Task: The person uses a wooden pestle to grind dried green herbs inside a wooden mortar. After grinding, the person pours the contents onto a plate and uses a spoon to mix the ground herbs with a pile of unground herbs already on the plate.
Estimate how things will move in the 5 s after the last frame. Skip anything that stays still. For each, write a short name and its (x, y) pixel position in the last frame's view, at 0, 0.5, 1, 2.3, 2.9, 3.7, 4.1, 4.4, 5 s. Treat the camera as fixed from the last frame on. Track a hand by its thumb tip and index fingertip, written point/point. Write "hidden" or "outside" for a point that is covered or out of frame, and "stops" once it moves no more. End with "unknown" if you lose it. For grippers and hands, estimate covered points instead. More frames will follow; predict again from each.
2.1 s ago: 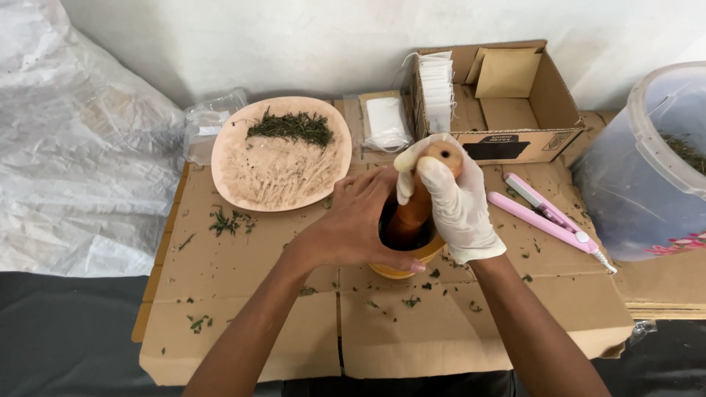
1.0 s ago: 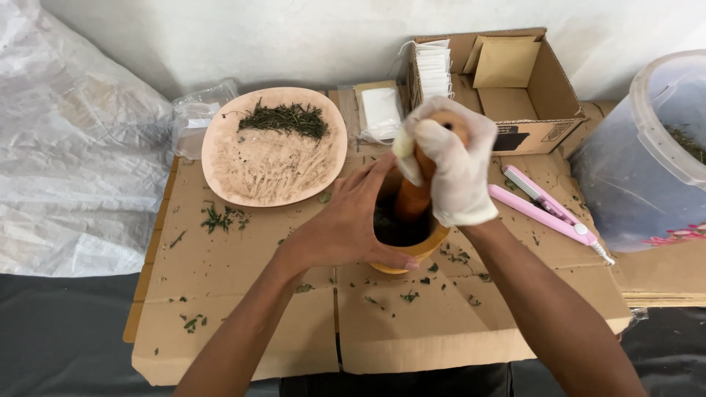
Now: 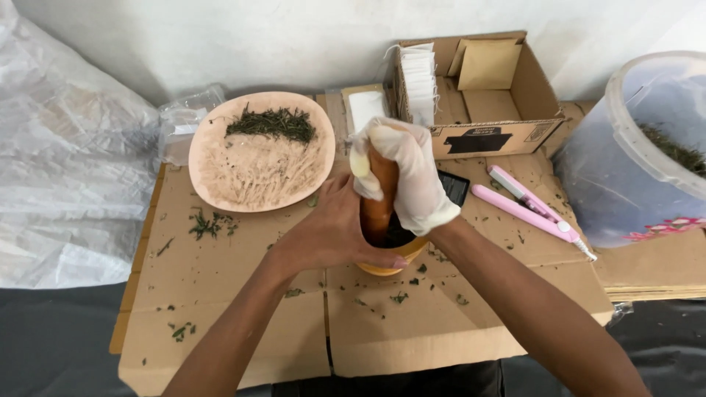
wooden pestle: (378, 190) (383, 180) (419, 185) (394, 179) (293, 149) (180, 247) (182, 294) stops
yellow wooden mortar: (388, 235) (390, 232) (393, 224) (387, 232) (379, 227) (380, 224) (392, 219) (390, 217) (237, 229)
ground green herbs: (395, 235) (395, 235) (395, 235) (395, 235) (395, 235) (395, 235) (395, 235) (381, 223) (243, 233)
left hand: (409, 272)/(384, 176) (410, 275)/(374, 154) (411, 280)/(368, 142) (412, 202)/(396, 187) (311, 151)/(305, 147) (195, 247)/(171, 227) (224, 233)/(209, 206) (363, 293)/(330, 196) (256, 284)/(195, 209)
right hand: (368, 135)/(358, 160) (378, 116)/(367, 137) (433, 128)/(411, 148) (414, 140)/(392, 146) (380, 187)/(374, 174) (378, 188)/(372, 170) (454, 201)/(443, 163) (410, 243)/(408, 199) (272, 223)/(272, 195)

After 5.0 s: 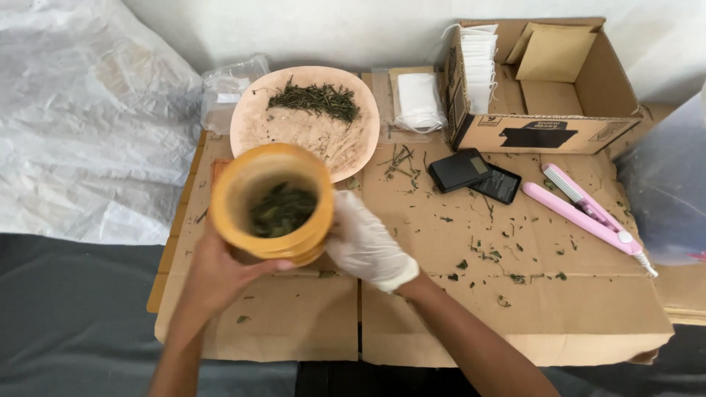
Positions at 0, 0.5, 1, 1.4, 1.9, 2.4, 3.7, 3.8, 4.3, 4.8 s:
yellow wooden mortar: (275, 206) (250, 221) stops
pale pink plate: (306, 121) (306, 121) (302, 127) (306, 125) (332, 78) (447, 155) (406, 253) stops
black pocket scale: (458, 170) (458, 170) (458, 170) (458, 170) (458, 170) hidden (479, 180) (473, 172) (499, 168) (495, 170)
ground green herbs: (281, 211) (260, 224) stops
left hand: (293, 265)/(235, 182) (218, 151)/(213, 134) (242, 142)/(234, 123) (239, 137)/(235, 138) (238, 92)/(236, 82) (348, 157)/(345, 165) (316, 274)/(327, 227) (311, 271)/(331, 225) (314, 263)/(327, 222) (317, 257)/(326, 221)
right hand: (313, 204)/(312, 174) (359, 184)/(365, 155) (358, 143)/(375, 126) (360, 136)/(370, 133) (400, 86)/(416, 73) (536, 185)/(525, 173) (475, 196)/(445, 155) (470, 188)/(445, 149) (492, 190)/(486, 145) (503, 189)/(478, 147)

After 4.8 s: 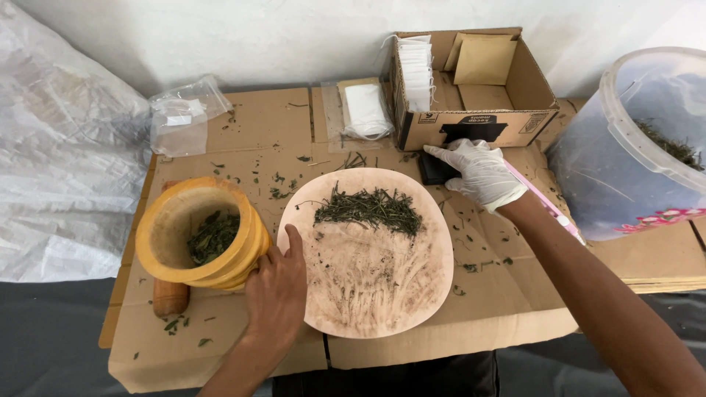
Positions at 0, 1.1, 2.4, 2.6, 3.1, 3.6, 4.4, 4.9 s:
yellow wooden mortar: (202, 234) (202, 234) (202, 234) (202, 234) (202, 234) (215, 236) (348, 159) (331, 151)
pale pink plate: (365, 253) (370, 249) (376, 237) (381, 233) (371, 241) stops
ground green herbs: (213, 237) (213, 237) (213, 237) (213, 237) (213, 237) (221, 238) (339, 156) (328, 155)
left hand: (280, 264)/(285, 228) (285, 256)/(293, 219) (302, 242)/(305, 219) (309, 231)/(317, 212) (169, 191)/(152, 170) (110, 221)/(115, 198) (263, 137)/(309, 164) (289, 126)/(274, 130)
right hand: (452, 183)/(426, 147) (431, 205)/(422, 199) (435, 198)/(435, 174) (422, 202)/(425, 176) (273, 217)/(265, 169) (208, 200)/(226, 199) (369, 127)/(373, 111) (365, 169)/(374, 133)

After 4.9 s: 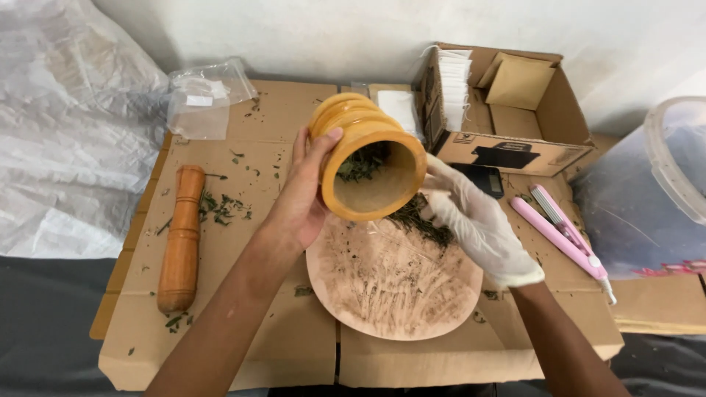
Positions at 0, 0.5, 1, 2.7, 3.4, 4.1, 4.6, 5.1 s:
yellow wooden mortar: (367, 158) (372, 176) (351, 185) (332, 200) (348, 206) (350, 199) (349, 201) (355, 204)
clear plastic spoon: hidden hidden (416, 214) (409, 224) (367, 218) (373, 221) (380, 225) (370, 229)
ground green herbs: (363, 161) (364, 177) (344, 185) (339, 200) (359, 224) (366, 233) (364, 240) (370, 259)
left hand: (341, 129)/(310, 127) (338, 195)/(336, 126) (367, 246)/(328, 151) (357, 234)/(329, 179) (375, 255)/(362, 189) (377, 244)/(372, 192) (374, 246)/(375, 195) (365, 234)/(378, 207)
right hand: (418, 185)/(422, 146) (416, 179)/(413, 180) (426, 203)/(415, 205) (452, 258)/(438, 228) (418, 223)/(399, 196) (412, 223)/(416, 189) (399, 245)/(420, 246) (403, 244)/(378, 223)

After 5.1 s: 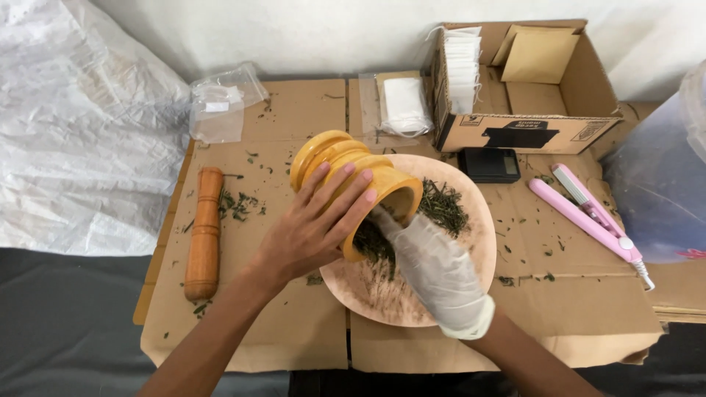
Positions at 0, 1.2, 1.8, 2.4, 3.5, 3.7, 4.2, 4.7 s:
yellow wooden mortar: (355, 192) (359, 194) (361, 191) (361, 192) (356, 192) (358, 194) (348, 189) (303, 154)
clear plastic spoon: (377, 216) (380, 215) (390, 203) (383, 217) (392, 241) (394, 219) (386, 237) (402, 242)
ground green herbs: (374, 245) (384, 264) stops
left hand: (366, 220)/(373, 192) (368, 224)/(378, 196) (360, 212)/(376, 195) (364, 216)/(376, 197) (355, 214)/(372, 200) (355, 214)/(374, 203) (354, 213)/(365, 192) (338, 198)/(245, 130)
right hand: (411, 230)/(384, 211) (388, 209)/(406, 232) (414, 220)/(387, 191) (419, 233)/(394, 208) (437, 269)/(411, 241) (438, 246)/(403, 226) (450, 267)/(409, 245) (453, 260)/(411, 239)

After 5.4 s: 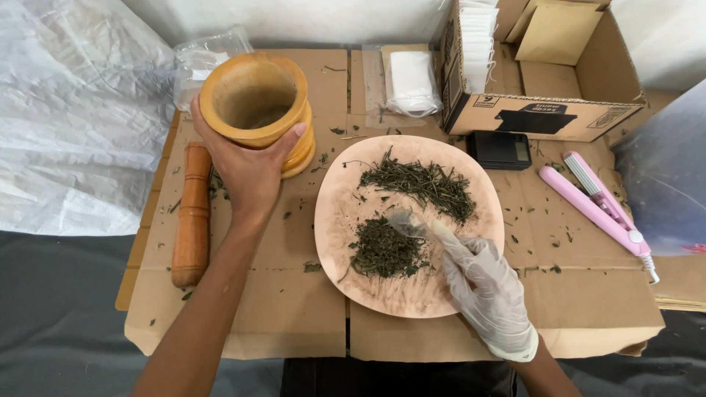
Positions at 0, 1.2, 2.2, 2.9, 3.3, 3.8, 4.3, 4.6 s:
clear plastic spoon: (417, 226) (416, 260) (408, 241) (422, 218) (419, 217) (368, 181) (323, 166) (323, 184)
ground green herbs: (387, 248) (393, 261) (405, 264) stops
left hand: (302, 124)/(201, 90) (301, 137)/(198, 99) (303, 134)/(202, 93) (301, 132)/(203, 84) (295, 170)/(238, 135) (371, 192)/(367, 196) (321, 166)/(325, 169) (317, 179)/(332, 178)
right hand: (446, 258)/(441, 230) (457, 281)/(437, 257) (447, 274)/(429, 241) (451, 250)/(447, 226) (451, 247)/(441, 219) (379, 233)/(379, 194) (376, 256)/(382, 203) (442, 230)/(449, 190)

